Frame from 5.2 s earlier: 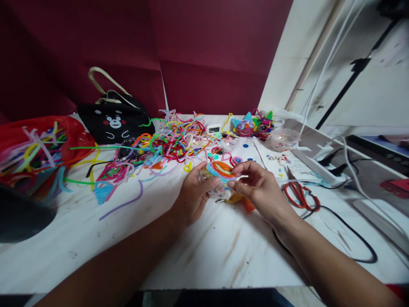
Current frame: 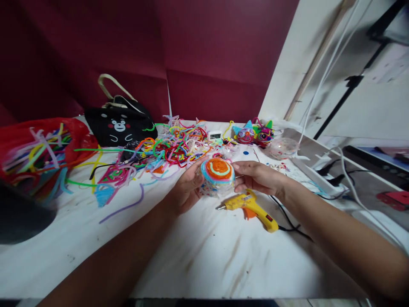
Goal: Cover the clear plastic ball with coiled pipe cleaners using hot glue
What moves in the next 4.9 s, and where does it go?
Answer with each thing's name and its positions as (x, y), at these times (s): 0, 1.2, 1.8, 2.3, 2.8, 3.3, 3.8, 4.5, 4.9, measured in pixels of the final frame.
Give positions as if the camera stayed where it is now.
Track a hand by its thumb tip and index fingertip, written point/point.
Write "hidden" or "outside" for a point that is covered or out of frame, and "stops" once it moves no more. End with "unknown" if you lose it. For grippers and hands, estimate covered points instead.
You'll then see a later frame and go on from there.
clear plastic ball with coiled pipe cleaners: (217, 176) (222, 185) (211, 183) (207, 190) stops
purple pipe cleaner: (129, 206) (129, 206) (129, 206) (129, 206) (129, 206) (129, 206) hidden hidden (221, 208)
left hand: (208, 176)/(210, 157) (233, 217)/(226, 163) (219, 194)/(208, 160) (214, 183)/(204, 163) (186, 161)/(185, 161) (179, 160)/(175, 165) unknown
right hand: (231, 167)/(228, 172) (231, 171)/(228, 160) (247, 194)/(242, 185) (232, 270)/(221, 264) (234, 269)/(230, 283) (223, 274)/(228, 280) (226, 279)/(227, 291) (240, 225)/(228, 205) (253, 202)/(246, 209)

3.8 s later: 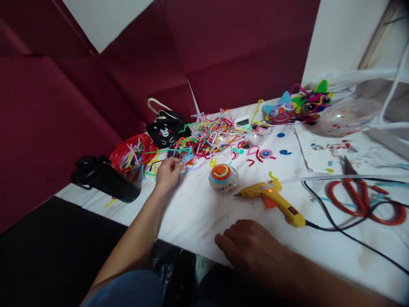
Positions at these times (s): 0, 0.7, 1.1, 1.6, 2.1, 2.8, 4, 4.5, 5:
purple pipe cleaner: hidden hidden (235, 194) (229, 189) (220, 211) hidden hidden hidden hidden
right hand: (227, 249)/(226, 258) (228, 207)/(225, 190) (240, 188)/(237, 194) (246, 193)/(240, 192) (239, 211)/(234, 220) (228, 218)/(227, 224) (229, 220)/(226, 224) stops

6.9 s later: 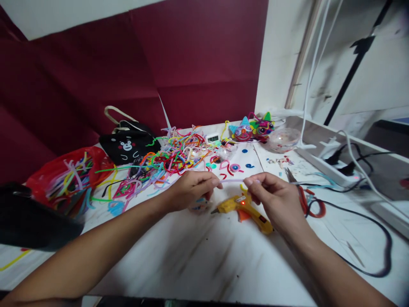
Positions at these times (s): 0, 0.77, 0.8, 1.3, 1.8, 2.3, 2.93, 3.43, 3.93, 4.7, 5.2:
lavender pipe cleaner: (233, 181) (231, 176) (230, 177) (233, 181) (232, 183) (234, 179) (231, 189) (239, 190) (240, 188) (167, 172) (167, 172)
left hand: (221, 182)/(218, 195) (202, 187)/(204, 188) (202, 186)/(204, 187) (199, 186)/(200, 187) (201, 190)/(206, 188) (203, 190)/(205, 189) (205, 186)/(204, 190) (208, 200)/(209, 202) (207, 202)/(209, 206) (158, 185)/(159, 186) unknown
right hand: (244, 180)/(246, 187) (252, 171)/(254, 178) (253, 171)/(254, 177) (256, 169)/(256, 171) (252, 174)/(252, 172) (256, 173)/(258, 171) (236, 186)/(237, 182) (236, 185)/(239, 185) (247, 178)/(247, 182) (242, 185)/(239, 191) (220, 214)/(217, 219)

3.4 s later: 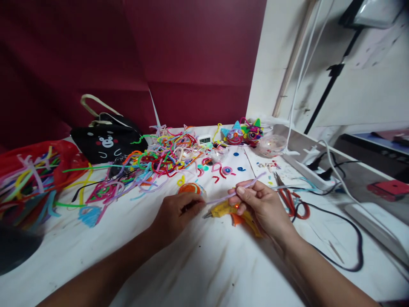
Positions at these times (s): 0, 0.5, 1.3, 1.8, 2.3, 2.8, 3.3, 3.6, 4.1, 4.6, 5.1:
lavender pipe cleaner: (233, 194) (235, 191) (156, 174) (156, 174) hidden hidden hidden hidden hidden hidden hidden
pale pink pipe cleaner: hidden hidden hidden hidden (187, 159) (204, 156) (207, 163) (209, 159) (211, 154) stops
left hand: (204, 204)/(204, 207) (203, 206)/(205, 211) (146, 188)/(146, 189) unknown
right hand: (236, 189)/(237, 189) (247, 181)/(246, 185) (242, 188)/(237, 194) (219, 219)/(215, 225) (216, 209)/(214, 217) (199, 161)/(209, 168) (217, 166)/(219, 171) (227, 161)/(224, 164) (236, 155)/(230, 158) (230, 159)/(231, 163) (235, 159)/(234, 161)

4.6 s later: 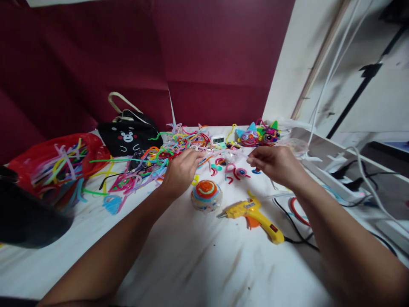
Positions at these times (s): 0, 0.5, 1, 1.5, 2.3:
clear plastic ball with coiled pipe cleaners: (206, 197) (206, 197) (207, 196) (207, 196) (204, 186)
pale pink pipe cleaner: (226, 153) (228, 153) (218, 189) (219, 239) (219, 239)
left hand: (201, 159)/(204, 159) (202, 162)/(204, 156) (208, 202)/(203, 180) (210, 205)/(204, 181) (206, 193)/(197, 171)
right hand: (249, 160)/(250, 164) (254, 160)/(253, 163) (248, 190)/(252, 193) (258, 216)/(262, 218) (267, 217)/(265, 212)

